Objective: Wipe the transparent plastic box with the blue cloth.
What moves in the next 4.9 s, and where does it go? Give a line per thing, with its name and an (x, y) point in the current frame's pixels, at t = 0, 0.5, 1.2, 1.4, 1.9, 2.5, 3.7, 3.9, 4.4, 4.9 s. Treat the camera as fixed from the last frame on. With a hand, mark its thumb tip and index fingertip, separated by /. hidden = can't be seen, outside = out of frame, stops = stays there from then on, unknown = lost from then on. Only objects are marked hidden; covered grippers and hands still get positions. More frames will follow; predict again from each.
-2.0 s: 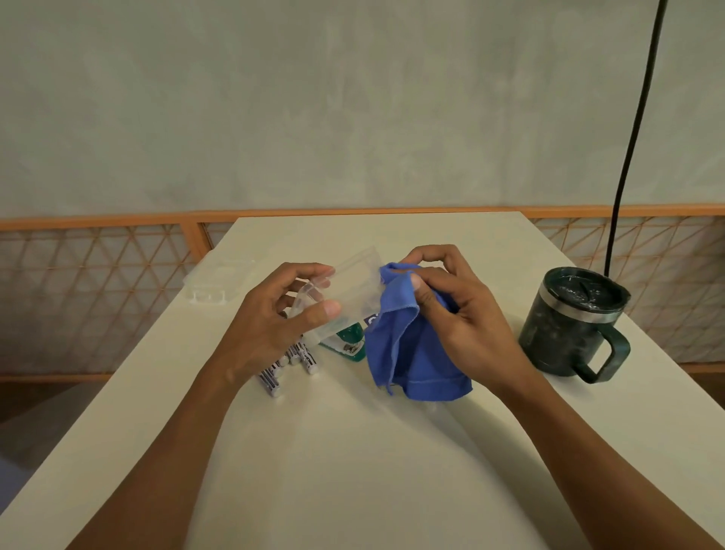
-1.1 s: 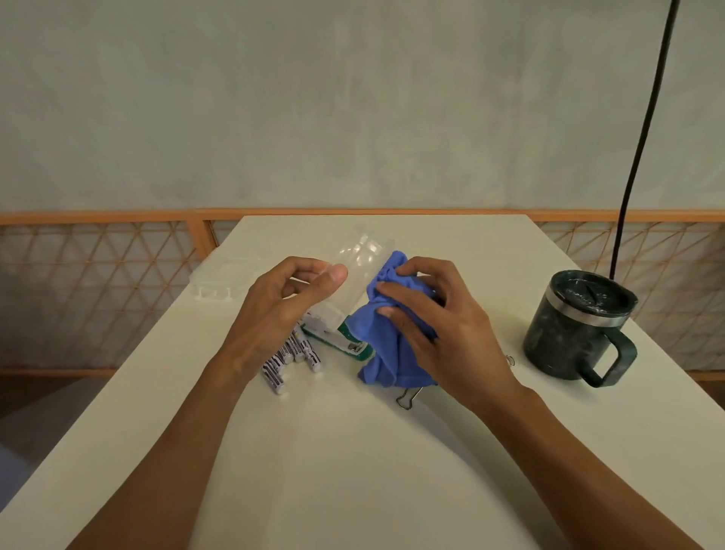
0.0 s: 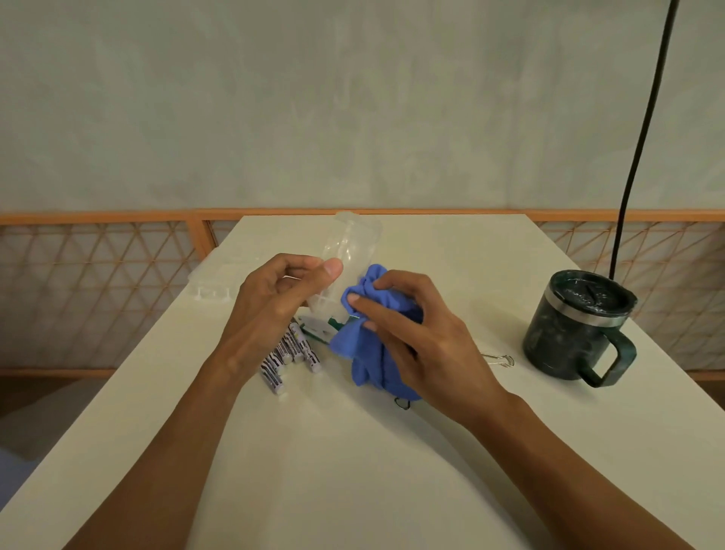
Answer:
transparent plastic box: (344, 261) (343, 258) (346, 270) (335, 263) (338, 260) (368, 287) (350, 294) (361, 299) (352, 284) (348, 280)
blue cloth: (374, 335) (374, 345) (385, 326) (378, 340) (408, 325) (414, 338) (411, 318) (402, 300) (385, 301) (395, 296)
left hand: (331, 268)/(326, 265) (323, 250)/(333, 273) (323, 264)/(347, 276) (315, 260)/(338, 268) (347, 299)/(306, 234) (374, 315)/(348, 249) (366, 355)/(342, 238) (379, 364)/(358, 242) (374, 348)/(343, 230) (368, 344)/(332, 228)
right hand: (384, 319)/(361, 290) (386, 312)/(365, 284) (397, 305)/(381, 274) (387, 316)/(367, 290) (428, 275)/(419, 249) (410, 299)/(422, 278) (415, 291)/(410, 267) (396, 304)/(384, 272) (382, 330)/(360, 304) (405, 326)/(378, 305)

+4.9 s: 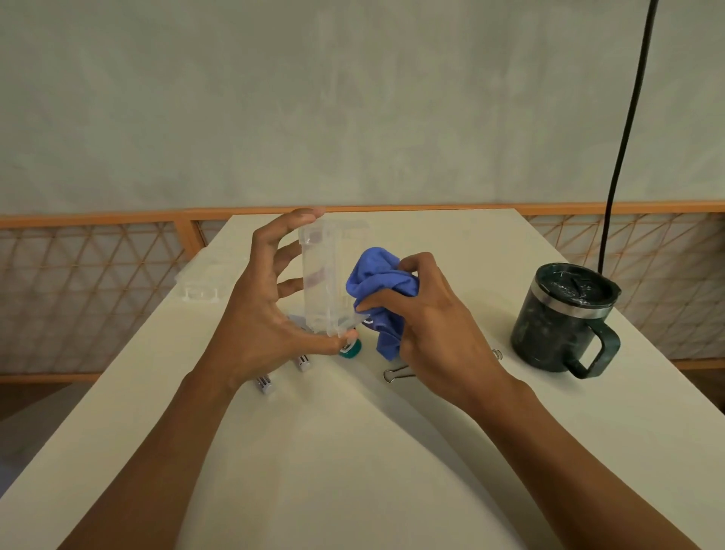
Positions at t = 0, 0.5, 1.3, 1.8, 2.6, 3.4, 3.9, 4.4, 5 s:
transparent plastic box: (332, 278) (338, 281) (340, 278) (330, 273) (344, 305) (350, 276) (340, 280) (338, 290) (339, 289)
blue cloth: (381, 293) (379, 290) (380, 306) (381, 285) (394, 310) (416, 289) (375, 289) (384, 293) (382, 301)
left hand: (353, 341)/(315, 225) (359, 345)/(325, 230) (359, 339)/(320, 232) (346, 337)/(308, 227) (320, 290)/(327, 261) (312, 278)/(315, 271) (315, 269)/(318, 265) (320, 270)/(325, 270) (323, 271)/(327, 272)
right hand: (392, 322)/(364, 302) (378, 325)/(355, 283) (376, 321)/(349, 301) (381, 319)/(353, 284) (409, 309)/(377, 298) (422, 266)/(410, 237) (370, 311)/(346, 269) (394, 300)/(366, 277) (386, 298)/(358, 274)

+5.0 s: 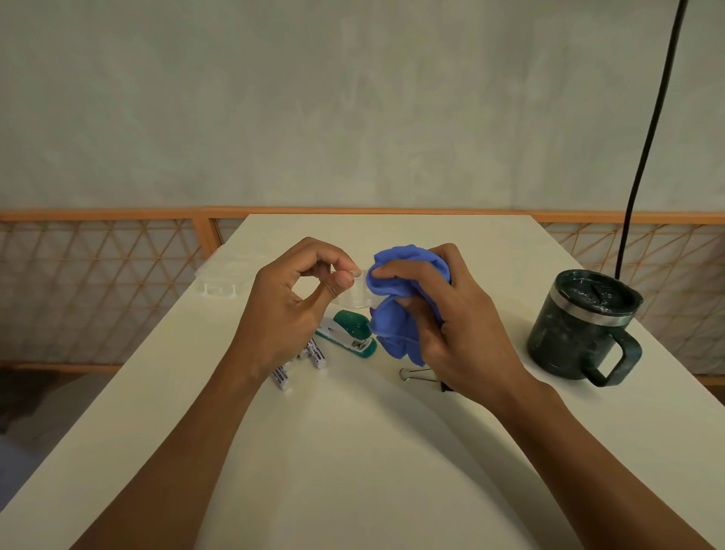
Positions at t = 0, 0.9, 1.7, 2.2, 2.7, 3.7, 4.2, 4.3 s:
transparent plastic box: (361, 288) (370, 266) (356, 242) (338, 230) (365, 235) (412, 236) (389, 241) (394, 249)
blue cloth: (404, 301) (427, 277) (399, 300) (390, 298) (437, 304) (454, 317) (450, 294) (454, 281)
left hand: (346, 270)/(349, 271) (335, 257)/(338, 257) (315, 242)/(329, 258) (291, 244)/(307, 255) (322, 249)/(327, 254) (366, 283)/(356, 238) (354, 278)/(346, 240) (360, 285)/(354, 243)
right hand: (409, 298)/(382, 273) (425, 287)/(410, 251) (410, 294)/(390, 248) (400, 302)/(371, 267) (449, 264)/(426, 244) (439, 261)/(442, 270) (446, 253)/(453, 227) (462, 245)/(469, 213)

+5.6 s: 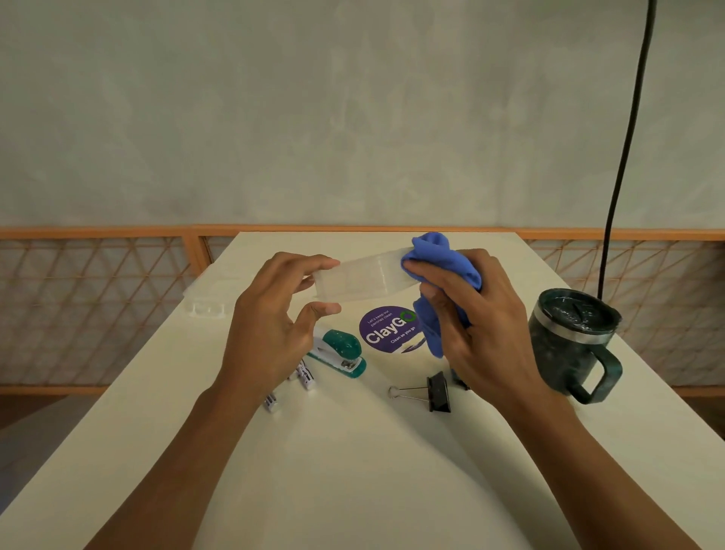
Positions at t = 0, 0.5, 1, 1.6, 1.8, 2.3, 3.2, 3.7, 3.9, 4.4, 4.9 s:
transparent plastic box: (365, 276) (364, 275) (348, 248) (340, 261) (298, 247) (346, 262) (359, 284) (340, 252) (285, 232) (282, 286) (279, 296)
blue cloth: (438, 284) (440, 296) (418, 314) (421, 309) (431, 288) (407, 285) (415, 332) (440, 326) (449, 320) stops
left hand: (332, 308)/(327, 264) (333, 307)/(324, 261) (327, 275)/(338, 275) (307, 258)/(321, 278) (267, 239)/(276, 261) (350, 252)/(342, 279) (350, 306)/(349, 260) (333, 283)/(330, 240) (282, 248)/(278, 225) (300, 293)/(297, 275) (301, 297)/(275, 288)
right hand: (436, 288)/(421, 254) (440, 284)/(425, 253) (420, 296)/(406, 257) (427, 302)/(409, 268) (425, 298)/(416, 266) (404, 314)/(388, 271) (404, 312)/(395, 272) (435, 303)/(419, 275) (447, 290)/(441, 268) (438, 300)/(432, 275) (445, 295)/(445, 269)

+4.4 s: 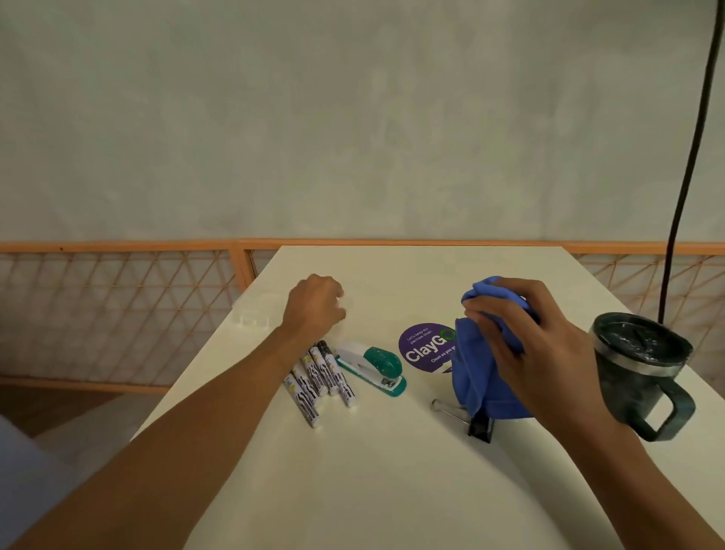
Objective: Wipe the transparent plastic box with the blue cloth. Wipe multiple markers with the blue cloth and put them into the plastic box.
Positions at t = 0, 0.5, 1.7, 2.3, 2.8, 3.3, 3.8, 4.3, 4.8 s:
transparent plastic box: (323, 302) (320, 312) (311, 314) stops
blue cloth: (487, 352) (492, 348) (493, 349) (538, 317) (488, 363) (472, 357) (471, 345) (467, 348) (460, 351)
white marker with black cap: (300, 398) (300, 398) (300, 398) (300, 398) (293, 392) (390, 298) (448, 311) (430, 332) (424, 334)
left hand: (340, 309)/(337, 290) (341, 313)/(317, 304) (312, 321)/(307, 311) (293, 353)/(271, 370) (311, 416)/(279, 427) (385, 335)/(379, 339) (426, 342)/(425, 343) (415, 356)/(408, 351) (408, 356)/(404, 354)
right hand: (484, 325)/(477, 298) (491, 319)/(491, 292) (495, 318)/(494, 290) (527, 289)/(582, 251) (470, 320)/(519, 296) (492, 306)/(487, 295) (495, 316)/(490, 298) (479, 312)/(477, 285) (480, 312)/(472, 285)

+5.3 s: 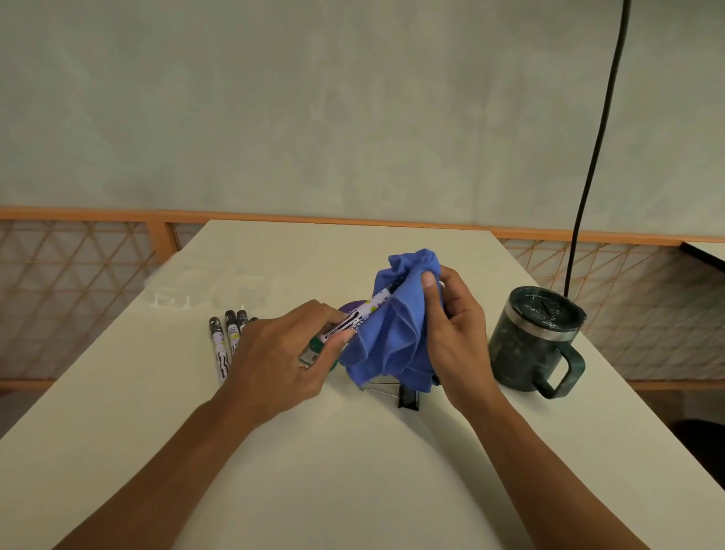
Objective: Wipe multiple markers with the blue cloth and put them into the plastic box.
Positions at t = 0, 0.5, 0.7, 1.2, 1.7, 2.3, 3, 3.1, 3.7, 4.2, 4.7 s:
blue cloth: (397, 323) (401, 326) (392, 326) (399, 330) (391, 334) (401, 324) (411, 306) (383, 318) (391, 330) (379, 331) (381, 329)
white marker with black cap: (361, 312) (367, 309) (352, 314) (360, 309) (351, 312) (368, 305) (362, 281) (359, 298) (360, 316) (359, 341) (364, 291)
left hand: (341, 330)/(337, 325) (337, 329)/(334, 318) (334, 328)/(331, 316) (336, 335)/(326, 317) (331, 327)/(320, 314) (334, 316)/(345, 307) (321, 310)/(325, 291) (330, 318)/(333, 296) (353, 334)/(346, 308) (365, 351)/(352, 338) (343, 327)/(336, 303)
right hand: (426, 277)/(410, 271) (430, 283)/(412, 272) (396, 291)/(405, 265) (419, 283)/(404, 271) (427, 280)/(400, 281) (423, 278)/(408, 281) (442, 268)/(418, 263) (409, 278)/(397, 270) (416, 277)/(397, 285) (400, 280)/(376, 300) (400, 277)/(375, 305)

